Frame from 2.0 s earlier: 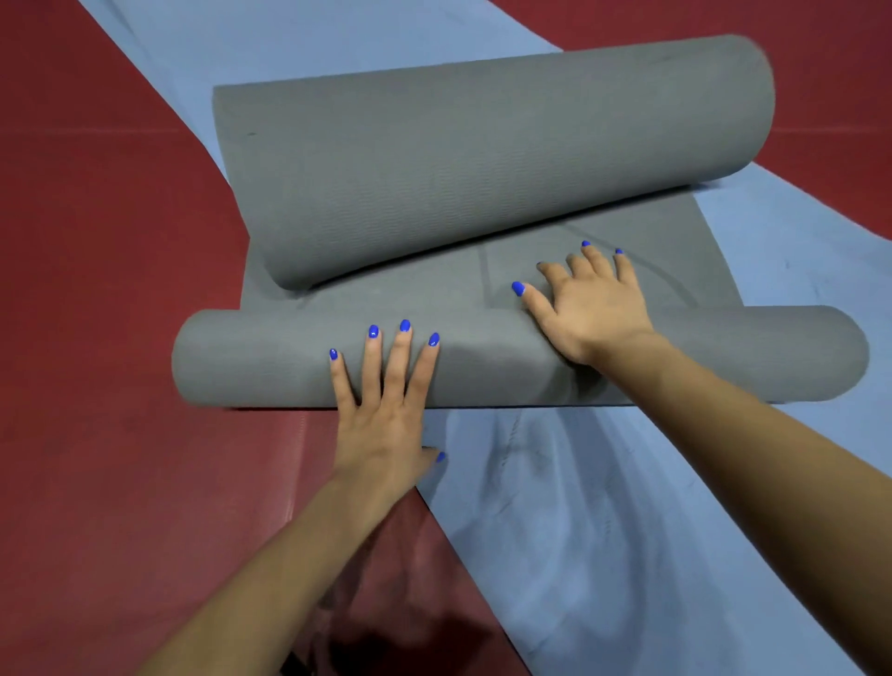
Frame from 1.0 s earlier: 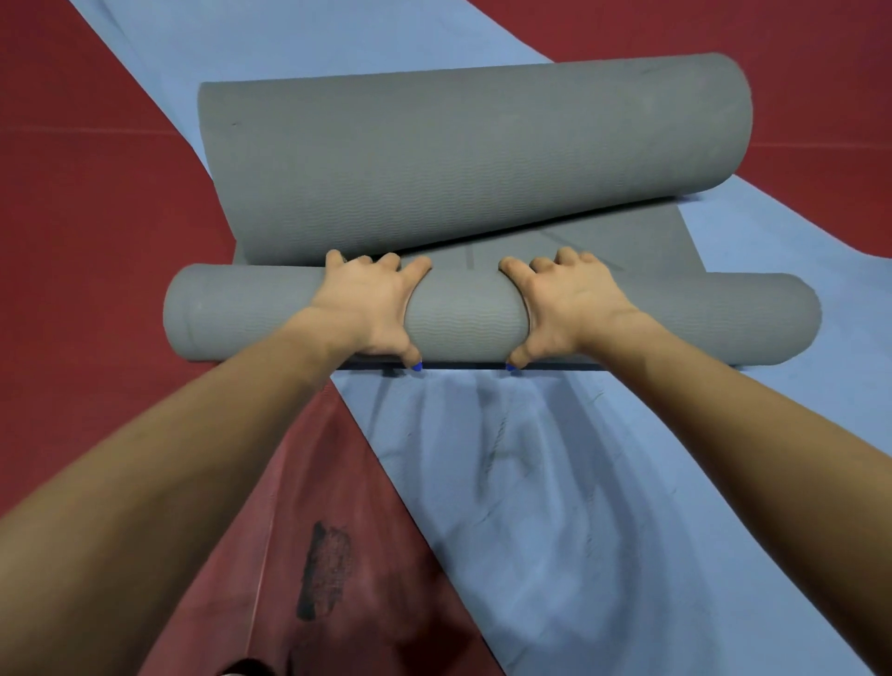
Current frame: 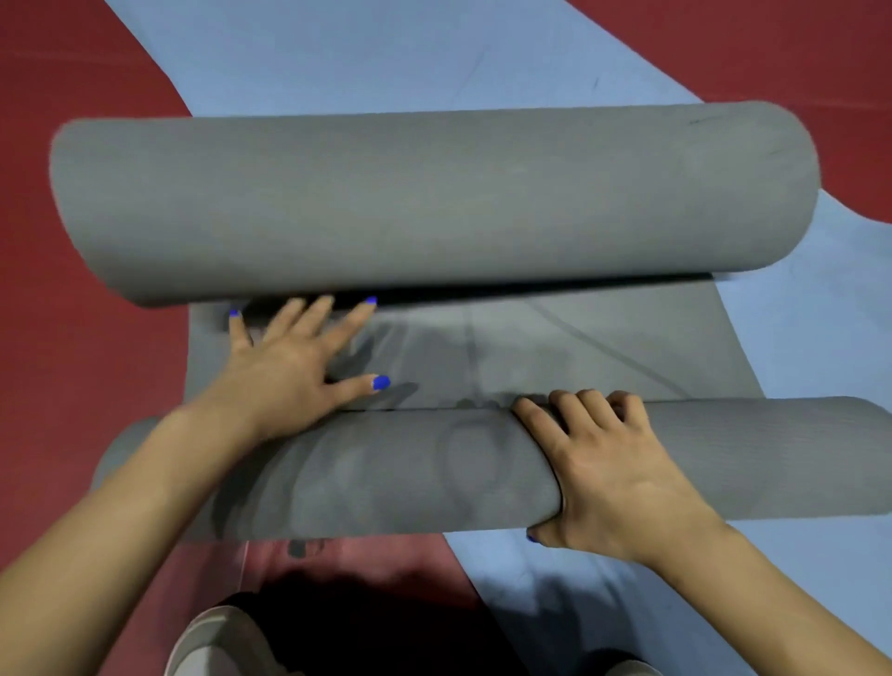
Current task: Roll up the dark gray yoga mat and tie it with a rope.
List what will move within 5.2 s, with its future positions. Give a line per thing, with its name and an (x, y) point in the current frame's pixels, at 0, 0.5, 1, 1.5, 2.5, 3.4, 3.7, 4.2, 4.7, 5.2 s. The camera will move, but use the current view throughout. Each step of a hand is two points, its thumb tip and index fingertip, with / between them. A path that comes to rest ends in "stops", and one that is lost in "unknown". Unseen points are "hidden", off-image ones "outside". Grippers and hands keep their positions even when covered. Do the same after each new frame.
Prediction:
dark gray yoga mat: (467, 369) (469, 342) (482, 336) (481, 328) (460, 247) (463, 201) (457, 184) (450, 197) (466, 342) (461, 442)
left hand: (392, 376)/(364, 287) (441, 401)/(433, 328) (440, 383)/(429, 342) (442, 353)/(420, 346) (413, 231)/(407, 238) (417, 337)/(410, 197) (405, 293)/(397, 153) (386, 302)/(395, 182) (360, 486)/(370, 359) (345, 624)/(355, 471)
right hand: (538, 543)/(538, 419) (520, 510)/(492, 378) (527, 415)/(545, 305) (504, 321)/(506, 324) (504, 418)/(515, 273) (530, 334)/(546, 238) (515, 298)/(524, 161) (535, 312)/(533, 207) (553, 477)/(556, 364) (569, 601)/(565, 461)

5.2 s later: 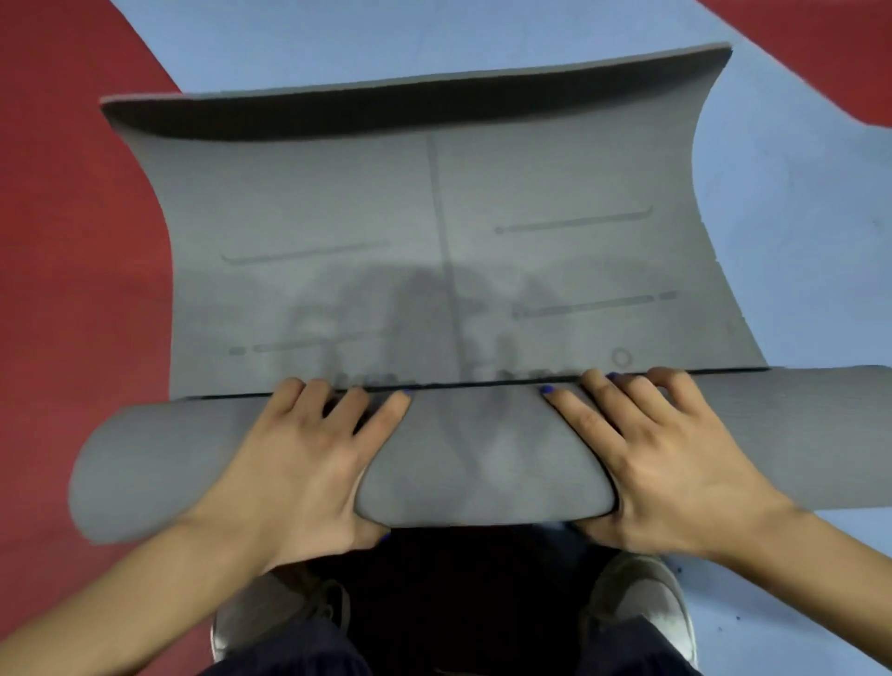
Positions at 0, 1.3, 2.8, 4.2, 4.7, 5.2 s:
dark gray yoga mat: (467, 369) (477, 251) (464, 212) (285, 11) hidden hidden
left hand: (371, 535)/(366, 405) (400, 235)/(378, 212) (374, 139)/(377, 153) outside/(250, 109) unknown
right hand: (574, 502)/(567, 380) (532, 158)/(528, 92) (497, 281)/(525, 122) outside unknown

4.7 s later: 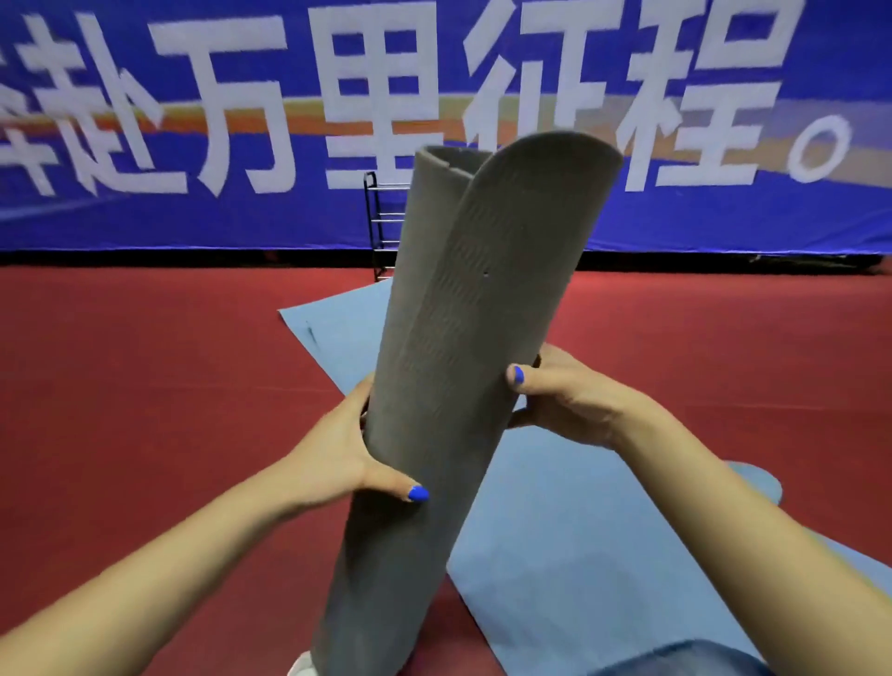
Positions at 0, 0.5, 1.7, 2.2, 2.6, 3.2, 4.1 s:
dark gray yoga mat: (443, 404) (385, 444) (380, 432) (359, 488) (375, 492) (379, 466) (387, 479)
left hand: (430, 498)/(415, 379) (402, 499)/(342, 339) (376, 524)/(332, 355) (368, 505)/(326, 391) (378, 510)/(329, 391) (371, 496)/(323, 360) (372, 527)/(332, 380)
right hand: (495, 391)/(461, 340) (385, 460)/(403, 365) (387, 458)/(416, 285) (366, 478)/(398, 345) (393, 499)/(405, 363) (394, 472)/(408, 316) (407, 518)/(410, 364)

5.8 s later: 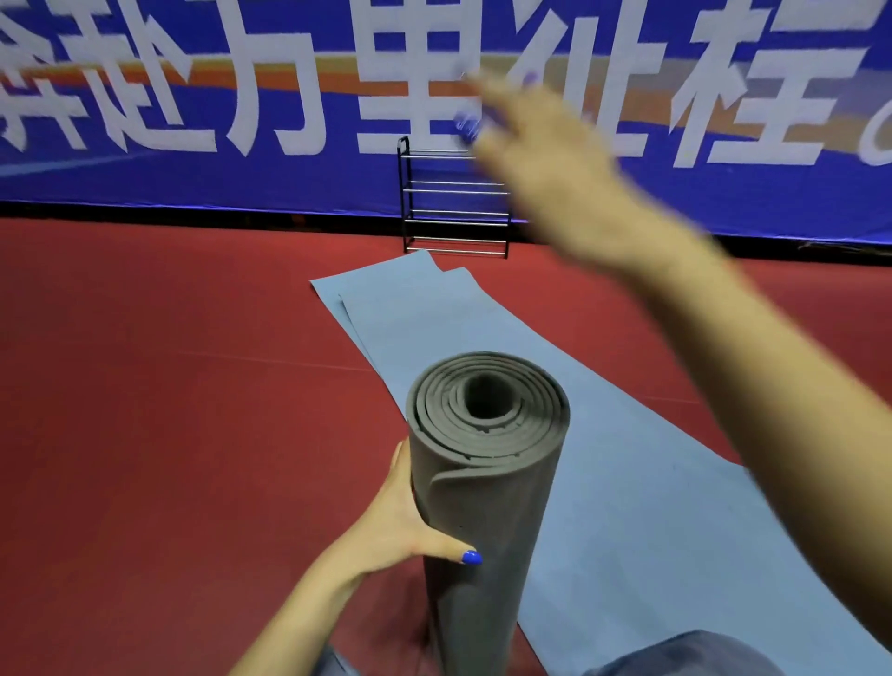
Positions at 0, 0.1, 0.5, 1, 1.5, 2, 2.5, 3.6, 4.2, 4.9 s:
dark gray yoga mat: hidden (481, 537) (478, 537) (541, 556) (814, 669) outside outside (791, 645) (536, 500) (528, 492)
black rope loop: hidden hidden hidden hidden hidden outside outside outside (648, 493) (534, 394)

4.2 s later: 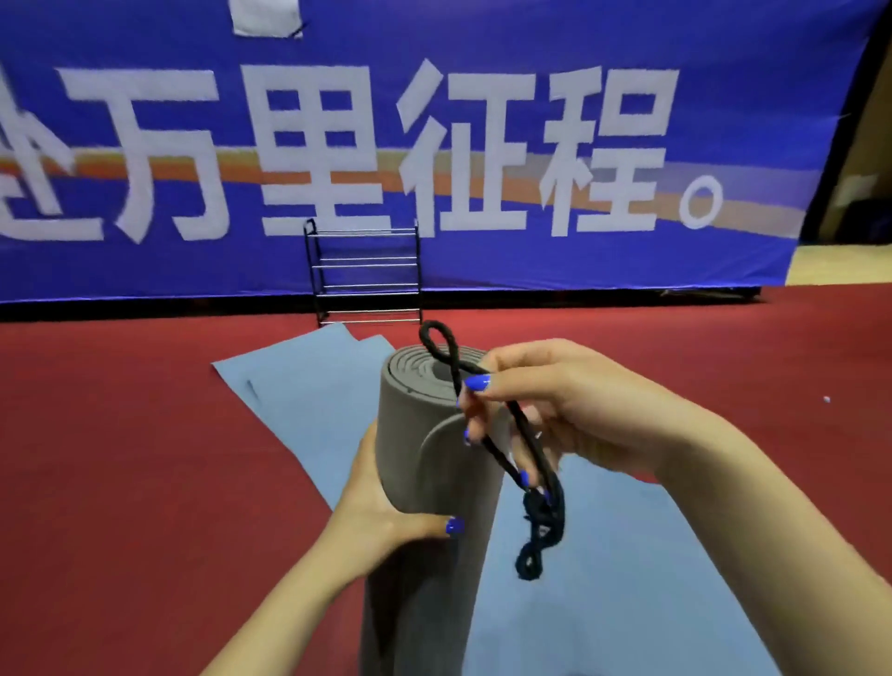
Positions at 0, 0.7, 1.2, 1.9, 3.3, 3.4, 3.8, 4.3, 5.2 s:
dark gray yoga mat: (432, 516) (428, 503) (419, 498) (411, 506) (396, 505) (395, 506) (416, 512) (427, 521) (428, 538)
black rope loop: (505, 446) (408, 392) (409, 401) (386, 416) (409, 421) (411, 422) (414, 438) (426, 461) (424, 496)
left hand: (464, 531)/(416, 418) (458, 524)/(320, 406) (444, 529)/(337, 398) (429, 533)/(360, 409) (398, 536)/(337, 479) (399, 539)/(338, 478) (415, 553)/(355, 489) (423, 571)/(364, 503) (424, 559)/(363, 499)
right hand: (463, 393)/(470, 413) (356, 370)/(376, 368) (406, 402)/(372, 362) (381, 393)/(346, 373) (470, 406)/(422, 350) (464, 390)/(439, 354) (470, 371)/(460, 355) (490, 382)/(443, 364) (417, 366)/(405, 386)

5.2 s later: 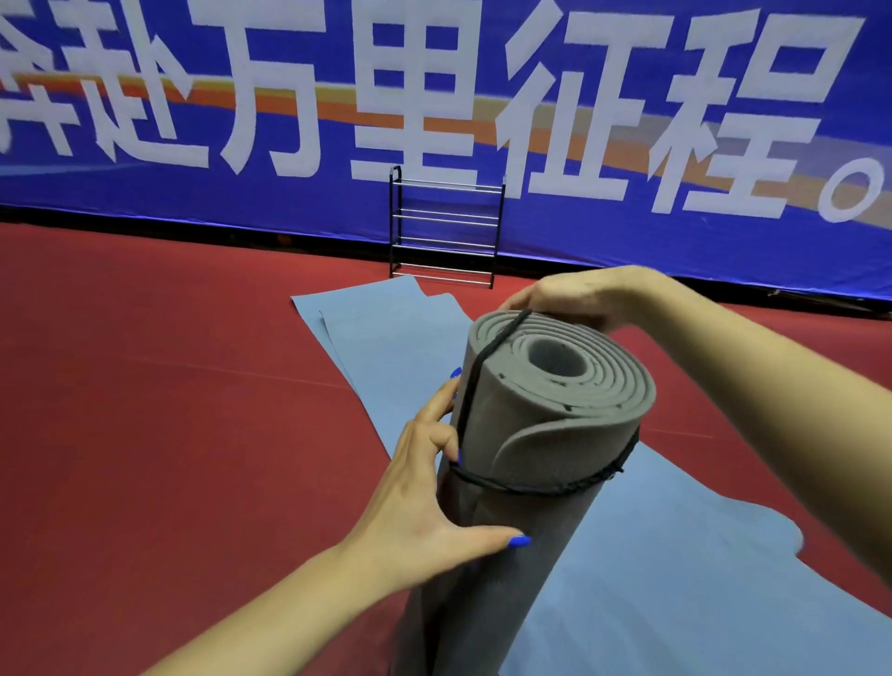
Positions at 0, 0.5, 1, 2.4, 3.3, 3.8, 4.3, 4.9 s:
dark gray yoga mat: (513, 509) (536, 503) (491, 469) (460, 507) (460, 507) (460, 507) (522, 529) (745, 595)
black rope loop: (527, 467) (526, 485) (511, 432) (489, 462) (450, 579) (447, 603) (492, 623) (612, 667)
left hand: (525, 535)/(473, 458) (520, 545)/(466, 464) (495, 493)/(446, 356) (393, 392)/(399, 409) (385, 528)/(377, 550) (393, 495)/(402, 479) (459, 380)/(467, 403) (699, 437)/(690, 471)
right hand: (523, 326)/(508, 346) (499, 338)/(511, 354) (548, 329)/(532, 333) (553, 434)/(560, 461) (510, 559)/(522, 586) (505, 580)/(508, 596) (621, 304)/(605, 332) (870, 506)/(840, 471)

